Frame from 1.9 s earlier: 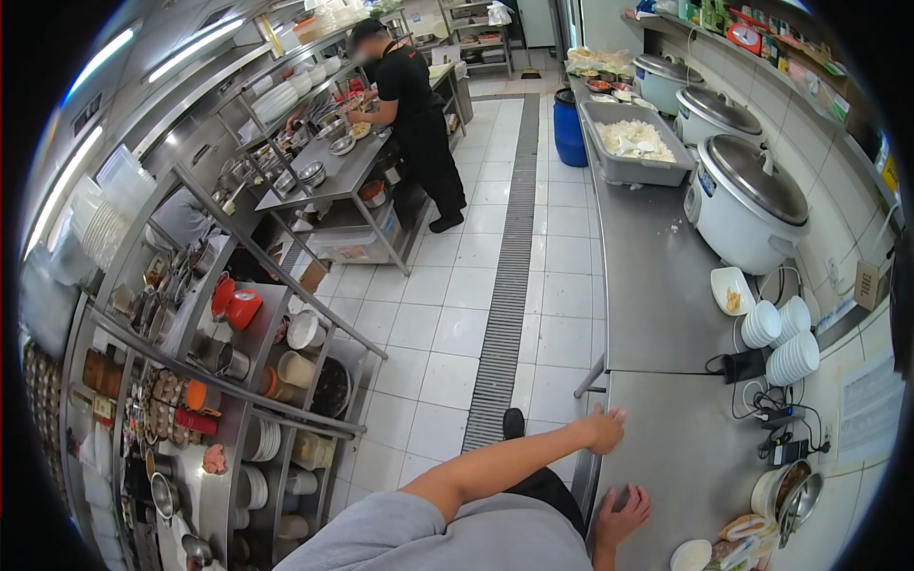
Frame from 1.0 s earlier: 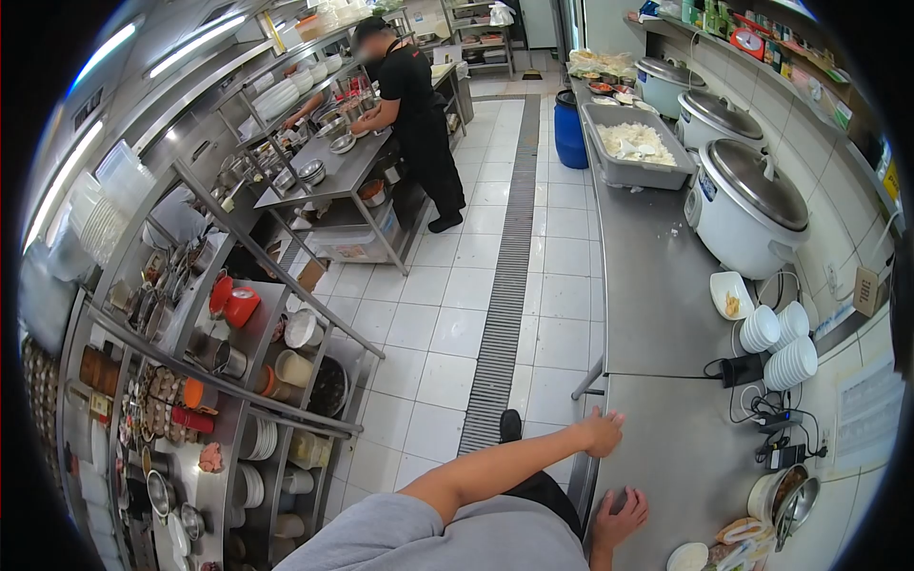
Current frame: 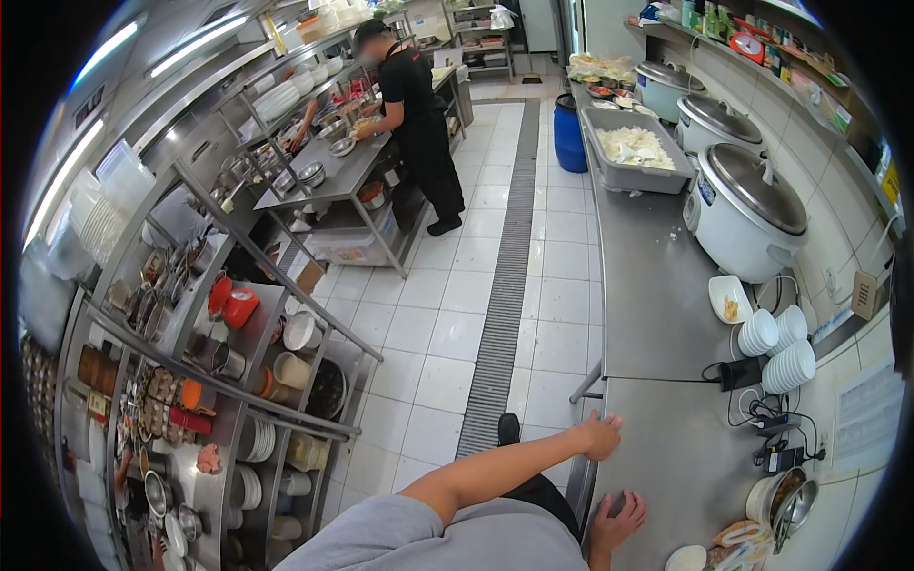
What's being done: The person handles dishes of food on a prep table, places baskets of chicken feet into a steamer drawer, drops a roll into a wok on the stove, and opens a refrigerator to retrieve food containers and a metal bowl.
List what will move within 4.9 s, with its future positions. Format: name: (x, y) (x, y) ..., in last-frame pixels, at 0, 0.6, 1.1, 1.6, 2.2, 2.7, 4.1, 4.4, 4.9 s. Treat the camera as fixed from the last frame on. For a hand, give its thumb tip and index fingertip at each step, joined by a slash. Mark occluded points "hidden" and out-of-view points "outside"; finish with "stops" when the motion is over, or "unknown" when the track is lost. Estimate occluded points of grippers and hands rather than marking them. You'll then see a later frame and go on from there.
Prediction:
white square bowl of fried strips: hidden hidden hidden (434, 152) (434, 152) (434, 152) (651, 224) (656, 238) (686, 374)
white square bowl of fried strips: hidden hidden hidden (409, 138) (409, 138) (409, 138) (655, 246) (676, 261) (710, 429)
left hand: (603, 449)/(612, 435) (605, 449)/(612, 437) (602, 455)/(613, 438) (642, 437)/(660, 403) (587, 485)/(606, 461) (447, 467)/(440, 458) (625, 213)/(625, 214) (629, 234)/(632, 236) (661, 353)/(666, 353)
right hand: (610, 495)/(628, 492) (610, 496)/(628, 492) (611, 498)/(630, 493) (614, 498)/(633, 494) (615, 499)/(633, 494) (615, 498)/(632, 494) (643, 300)/(649, 306) (660, 329)/(663, 327) (661, 482)/(667, 482)

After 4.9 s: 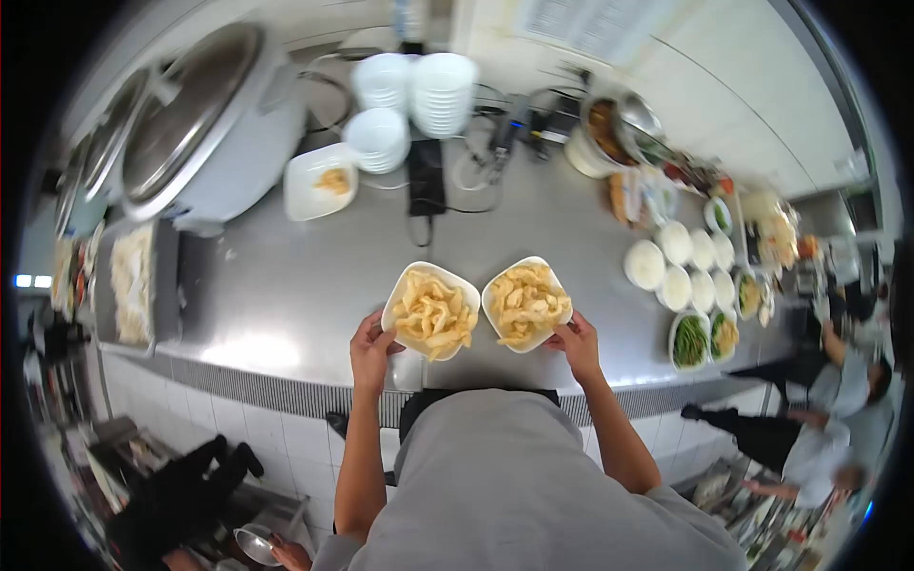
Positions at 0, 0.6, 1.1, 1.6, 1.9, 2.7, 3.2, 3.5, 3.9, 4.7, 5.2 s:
white square bowl of fried strips: (431, 310) (557, 298) stops
white square bowl of fried strips: (527, 304) (631, 320) stops
long fried strip: hidden hidden hidden hidden hidden hidden hidden hidden (553, 302) (408, 243) (321, 180)
left hand: (393, 327)/(389, 309) (513, 316)/(508, 295) (525, 286)/(521, 266) (557, 292)/(563, 278) (561, 289)/(565, 274) (556, 340)/(570, 286) (566, 313)/(572, 272) (566, 305)/(565, 293) (571, 304)/(565, 296) (381, 250)/(381, 247) (295, 198)/(302, 202)
right hand: (555, 322)/(553, 305) (632, 352)/(633, 341) (622, 371)/(625, 360) (623, 366)/(625, 359) (636, 365)/(638, 360) (653, 315)/(654, 306) (651, 313)/(652, 301) (652, 312)/(653, 298) (600, 319)/(600, 305) (583, 304)/(580, 288) (625, 337)/(629, 318)

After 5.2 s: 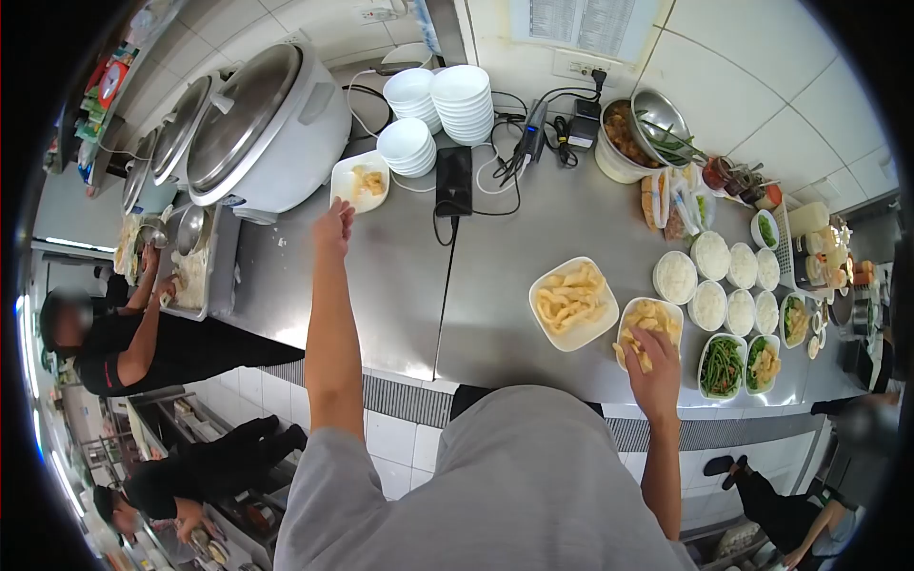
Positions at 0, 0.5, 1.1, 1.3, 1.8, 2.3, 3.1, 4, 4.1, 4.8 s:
long fried strip: (360, 180) (360, 180) (360, 180) (360, 180) (360, 180) (360, 180) (359, 178) (648, 471) (674, 465) hidden
left hand: (335, 196)/(342, 200) (404, 406)/(415, 388) (371, 410)/(389, 380) (378, 344)/(382, 320) (351, 203)/(355, 205) (337, 190)/(333, 193) (352, 175)/(340, 174) (646, 485)/(661, 467) (666, 480)/(679, 468) unknown
right hand: (630, 349)/(635, 328) (698, 387)/(706, 376) (718, 350)/(723, 332) (699, 384)/(709, 367) (549, 483)/(562, 478) (517, 501)/(523, 499) (515, 497)/(521, 496) (668, 466)/(662, 455) (701, 471)/(694, 463) unknown

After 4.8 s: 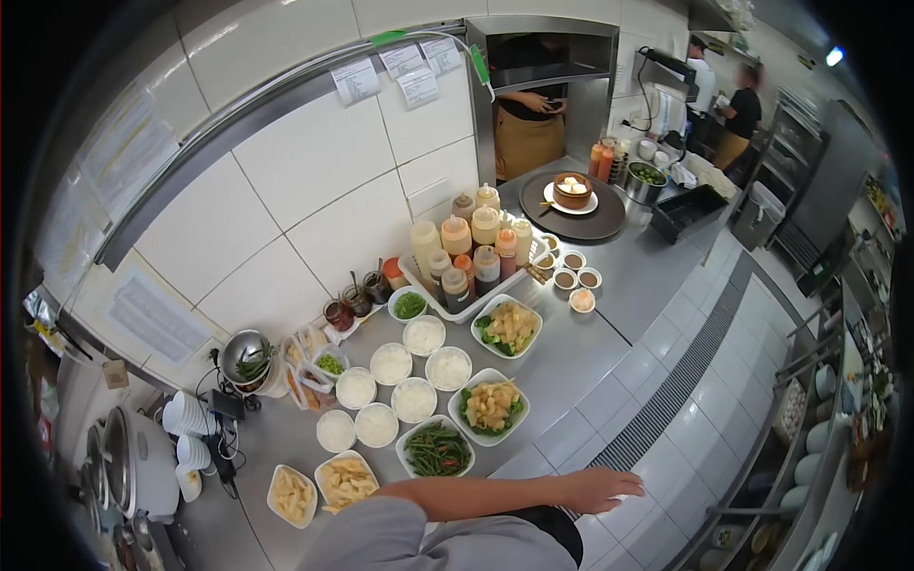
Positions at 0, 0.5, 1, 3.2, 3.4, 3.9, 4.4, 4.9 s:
long fried strip: hidden hidden (749, 427) (815, 338) (815, 355) (826, 356) (823, 364) (816, 378)

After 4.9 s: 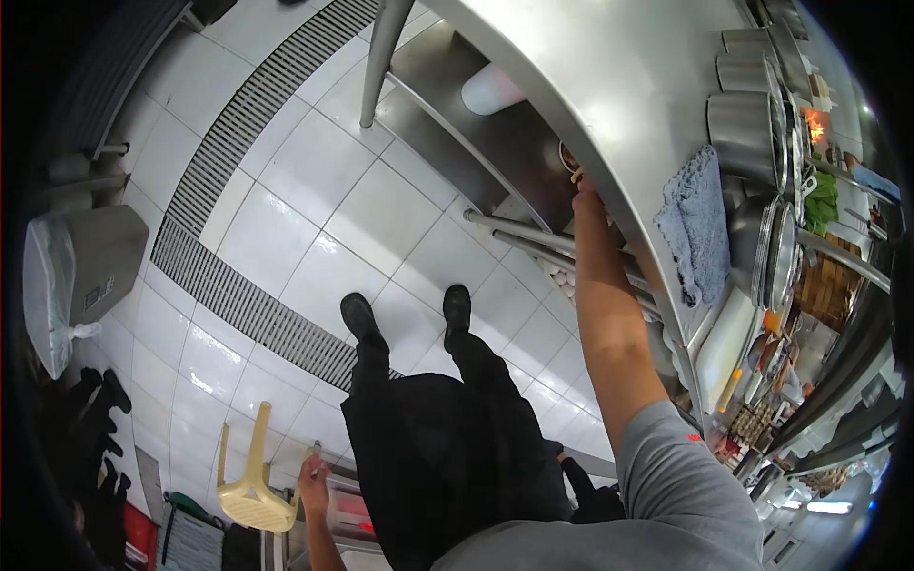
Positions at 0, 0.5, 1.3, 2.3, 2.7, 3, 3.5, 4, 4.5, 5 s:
bamboo steamer basket of chicken feet: hidden hidden (827, 293) (827, 293) (822, 298) (817, 300) (825, 325) (791, 341) (756, 319) (758, 378)
bamboo steamer basket of chicken feet: hidden hidden (815, 287) (815, 287) (813, 296) (810, 299) (819, 323) (812, 329) (804, 337) (791, 348)
left hand: (321, 462)/(317, 453) (305, 437)/(297, 423) (696, 289)/(722, 235) (851, 311)/(841, 282) (846, 289)/(840, 272) (847, 282)/(842, 265) (846, 303)/(843, 285) (806, 354)/(804, 323) (787, 331)/(784, 307) (796, 381)/(796, 368)
right hand: (597, 165)/(594, 166) (567, 178)/(569, 183) (752, 422)/(758, 413) (829, 335)/(819, 321) (826, 306)/(829, 302) (824, 307)/(830, 304) (834, 342)/(834, 330) (796, 380)/(789, 353) (779, 388)/(780, 371) (768, 367)/(766, 365)

